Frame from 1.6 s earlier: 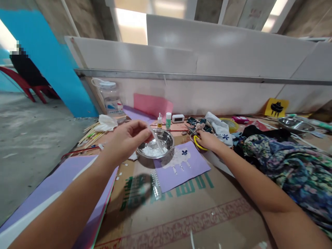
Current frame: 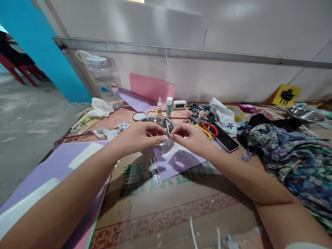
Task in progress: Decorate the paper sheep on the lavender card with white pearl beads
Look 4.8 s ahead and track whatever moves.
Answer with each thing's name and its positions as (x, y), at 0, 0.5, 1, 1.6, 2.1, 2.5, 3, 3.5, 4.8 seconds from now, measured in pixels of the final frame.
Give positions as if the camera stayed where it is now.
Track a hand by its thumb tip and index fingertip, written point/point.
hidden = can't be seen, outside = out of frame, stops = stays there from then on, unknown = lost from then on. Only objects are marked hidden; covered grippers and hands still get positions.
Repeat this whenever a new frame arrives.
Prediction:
thin white paper strip: (169, 137) (170, 135) (158, 131) (152, 147) (152, 148) (152, 147) (161, 132) (166, 150) (166, 152)
thin white backing strip: hidden hidden (170, 136) (172, 155) (171, 155) (171, 157) (167, 155) (170, 160) (170, 157)
left hand: (166, 139)/(166, 137) (168, 138)/(168, 140) (158, 133)/(156, 138) (154, 144)/(152, 143) (154, 142)/(152, 144) (153, 143)/(151, 143) (159, 131)/(158, 134) (165, 141)/(164, 143) (160, 146)/(160, 143)
right hand: (170, 137)/(172, 138) (170, 138)/(170, 138) (172, 134)/(172, 135) (170, 149)/(165, 148) (169, 149)/(164, 147) (168, 155)/(161, 147) (169, 139)/(167, 139) (166, 142)/(167, 145) (164, 146)/(166, 147)

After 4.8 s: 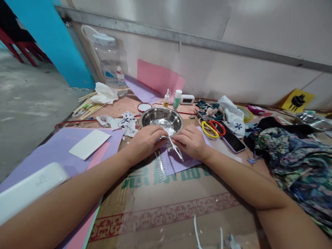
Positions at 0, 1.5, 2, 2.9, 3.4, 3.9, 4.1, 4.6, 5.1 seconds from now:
sheet of white pearl beads: (160, 165) (160, 165) (160, 165) (168, 160) (179, 162) (185, 152) (184, 153) (183, 151) (182, 154)
lavender card with paper sheep: (182, 154) (182, 154) (182, 154) (189, 149) (192, 145) stops
thin white paper strip: (174, 147) (131, 140) (130, 131) (124, 133) stops
thin white backing strip: (178, 152) (139, 142) (132, 132) (128, 132) stops
left hand: (167, 139)/(167, 136) (139, 126)/(140, 128) (132, 121)/(138, 124) (162, 156)/(164, 160) (178, 153)/(187, 154) (179, 151)/(179, 146) (180, 150)/(180, 148) (181, 154)/(181, 150) (181, 153)/(179, 154)
right hand: (171, 140)/(172, 141) (184, 126)/(179, 126) (179, 132)/(174, 132) (199, 130)/(197, 132) (181, 162)/(180, 163) (182, 153)/(184, 152) (183, 153)/(180, 153) (181, 154)/(180, 154) (181, 158)/(178, 156)

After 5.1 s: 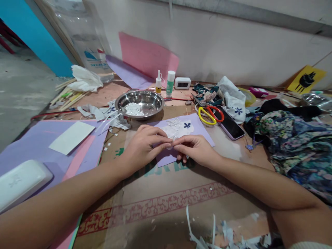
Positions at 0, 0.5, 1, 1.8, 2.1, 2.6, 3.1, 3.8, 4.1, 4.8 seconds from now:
sheet of white pearl beads: (170, 146) (170, 145) (170, 146) (169, 144) (168, 155) (167, 155) (166, 155) (164, 156) stops
left hand: (171, 144)/(171, 145) (171, 142)/(169, 142) (173, 143)/(170, 142) (166, 140)/(165, 141) (167, 148)/(162, 152) (165, 151)/(160, 155) (165, 149)/(162, 152) stops
right hand: (171, 149)/(169, 147) (172, 149)/(169, 147) (172, 149)/(169, 147) (175, 145)/(173, 145) (174, 159)/(171, 158) (171, 162)/(168, 162) (170, 164)/(167, 163) (169, 174)/(169, 165) (194, 130)/(188, 128) (208, 113)/(206, 97)

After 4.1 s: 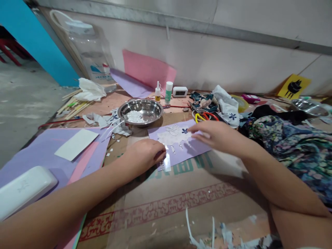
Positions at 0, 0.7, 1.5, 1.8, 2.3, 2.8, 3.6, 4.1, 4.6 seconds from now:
red and yellow handled scissors: (203, 117) (202, 115) (201, 136) (199, 146) (199, 145) (198, 140) (201, 144) (197, 149) (196, 151)
right hand: (191, 135)/(186, 133) (205, 119)/(202, 105) (197, 147)/(192, 132) (200, 158)/(191, 148) (200, 153)/(194, 144) (197, 150)/(189, 130) (200, 153)/(195, 149) (201, 151)/(196, 154) (199, 152)/(197, 158)

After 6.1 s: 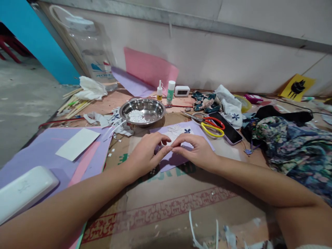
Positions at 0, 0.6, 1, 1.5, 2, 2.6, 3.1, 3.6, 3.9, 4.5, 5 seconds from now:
red and yellow handled scissors: (207, 124) (207, 124) (207, 124) (207, 124) (207, 124) (207, 124) (206, 123) (207, 113) (189, 145) (199, 157) (201, 159)
left hand: (170, 146)/(170, 143) (169, 144)/(168, 141) (171, 147)/(167, 142) (171, 149)/(167, 142) (171, 149)/(167, 142) (171, 149)/(167, 142) (169, 147)/(167, 142) (165, 136)/(167, 129) (167, 141)/(169, 141) (176, 151)/(172, 158) (181, 156)/(184, 149)
right hand: (171, 148)/(171, 150) (181, 134)/(179, 136) (179, 137)/(179, 140) (181, 138)/(180, 142) (180, 141)/(179, 144) (181, 139)/(178, 142) (208, 125)/(201, 117) (203, 125)/(190, 109) (195, 150)/(178, 137) (207, 134)/(192, 154) (207, 133)/(196, 153)

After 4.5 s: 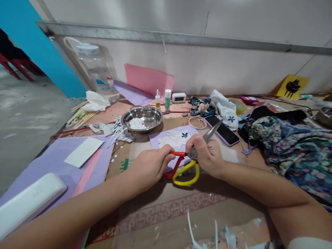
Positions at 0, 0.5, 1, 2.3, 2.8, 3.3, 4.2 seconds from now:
red and yellow handled scissors: (190, 157) (191, 158) (194, 165) (200, 145) (185, 157) (179, 166) (191, 150)
left hand: (172, 154)/(170, 161) (176, 158)/(180, 152) (178, 161)/(169, 176) (176, 172)/(171, 175) (171, 157)/(168, 160) (165, 158)/(168, 162) (157, 137)/(159, 143)
right hand: (195, 136)/(187, 156) (193, 135)/(189, 154) (204, 147)/(195, 167) (211, 113)/(202, 138) (203, 151)/(184, 160) (197, 167)/(182, 176) (211, 137)/(194, 146)

